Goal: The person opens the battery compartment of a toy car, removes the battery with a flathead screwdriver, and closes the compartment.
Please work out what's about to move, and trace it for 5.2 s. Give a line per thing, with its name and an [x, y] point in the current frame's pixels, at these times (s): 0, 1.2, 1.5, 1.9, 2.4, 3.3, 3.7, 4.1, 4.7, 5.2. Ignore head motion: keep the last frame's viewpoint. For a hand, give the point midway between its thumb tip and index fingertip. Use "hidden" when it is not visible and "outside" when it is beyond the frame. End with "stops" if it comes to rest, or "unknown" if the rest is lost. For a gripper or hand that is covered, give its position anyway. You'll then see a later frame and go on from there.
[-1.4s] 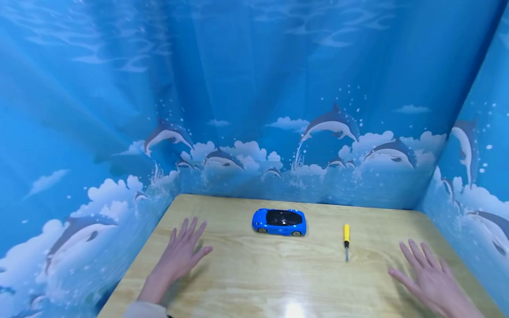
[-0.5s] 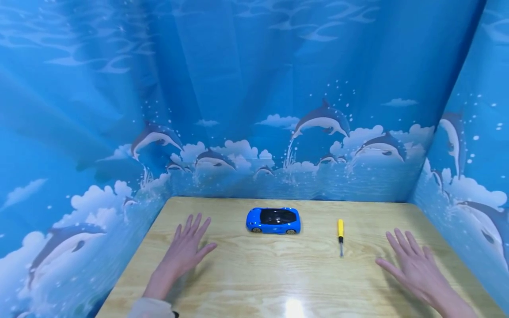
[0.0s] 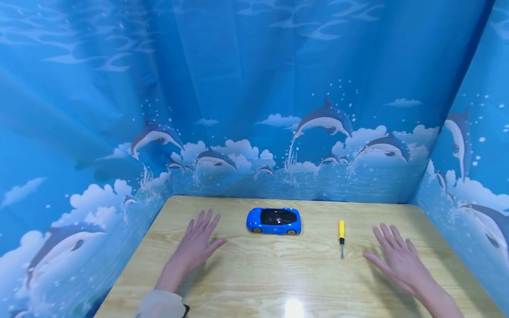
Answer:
blue toy car: [274, 221] [274, 221] [274, 221] [274, 221] [276, 220] [277, 223] [278, 226] [278, 231] [279, 240] [281, 246]
left hand: [221, 226] [247, 215] [251, 214] [254, 214] [256, 215] [257, 219] [258, 222] [258, 227] [258, 236] [259, 242]
right hand: [370, 240] [318, 220] [308, 219] [300, 218] [293, 219] [295, 220] [297, 225] [298, 230] [300, 239] [303, 246]

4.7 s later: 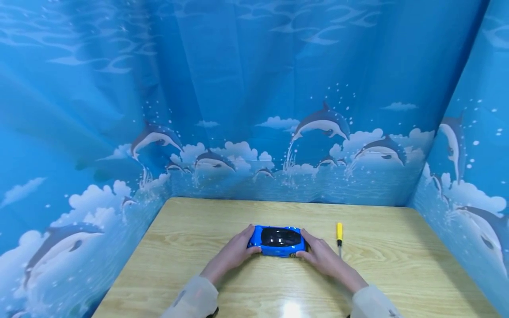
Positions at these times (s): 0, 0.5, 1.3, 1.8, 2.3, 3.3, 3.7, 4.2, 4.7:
blue toy car: [278, 241] [279, 247] [281, 260] [281, 266] [282, 269] [281, 267] [281, 264] [283, 257] [284, 247]
left hand: [257, 237] [258, 243] [258, 257] [259, 263] [259, 265] [259, 265] [259, 260] [261, 252] [261, 241]
right hand: [298, 241] [301, 248] [304, 261] [305, 268] [305, 271] [306, 269] [305, 267] [308, 259] [310, 248]

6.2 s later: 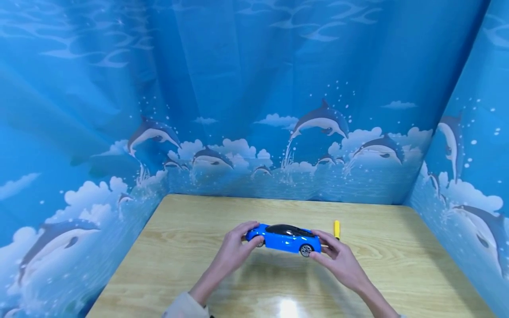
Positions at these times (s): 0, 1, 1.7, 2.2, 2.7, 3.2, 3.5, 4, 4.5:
right hand: [310, 242] [314, 236] [313, 241] [314, 238] [316, 236] [318, 236] [319, 231] stops

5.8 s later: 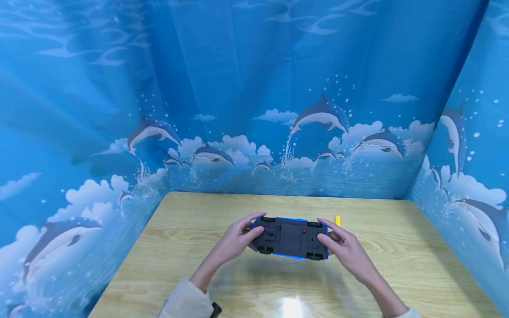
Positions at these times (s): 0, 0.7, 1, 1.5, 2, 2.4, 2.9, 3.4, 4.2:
left hand: [264, 221] [263, 226] [261, 234] [260, 237] stops
right hand: [317, 228] [316, 236] [317, 242] [318, 242] [318, 243] [317, 244] [317, 245] [316, 246] [315, 228]

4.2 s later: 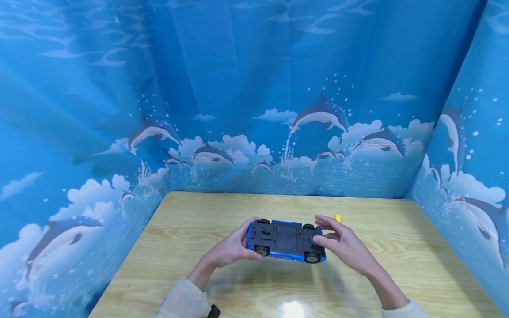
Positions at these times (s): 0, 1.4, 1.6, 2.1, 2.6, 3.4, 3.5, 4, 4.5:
black battery cover: [286, 238] [288, 238] [288, 238] [287, 240] [290, 242] [294, 240] [294, 240] [296, 240] [298, 241]
right hand: [314, 226] [275, 236] [275, 237] [275, 243] [279, 245] [280, 240] [280, 240] [283, 240] [285, 239]

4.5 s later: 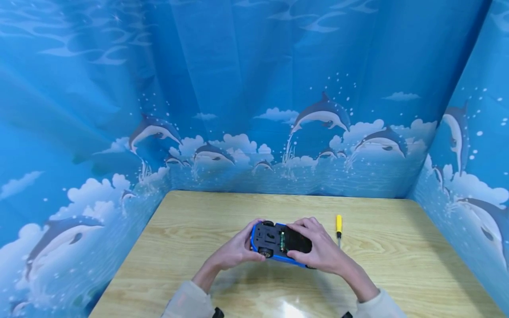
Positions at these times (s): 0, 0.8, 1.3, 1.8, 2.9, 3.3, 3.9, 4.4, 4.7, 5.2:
blue toy car: [287, 244] [282, 241] [274, 236] [270, 236] stops
black battery cover: [299, 241] [303, 206] [309, 192] [304, 201] [297, 217] stops
left hand: [265, 239] [259, 236] [249, 232] [245, 232] stops
right hand: [286, 239] [300, 207] [307, 193] [303, 202] [303, 218] [304, 218] [304, 216] [313, 209] [333, 210] [337, 221]

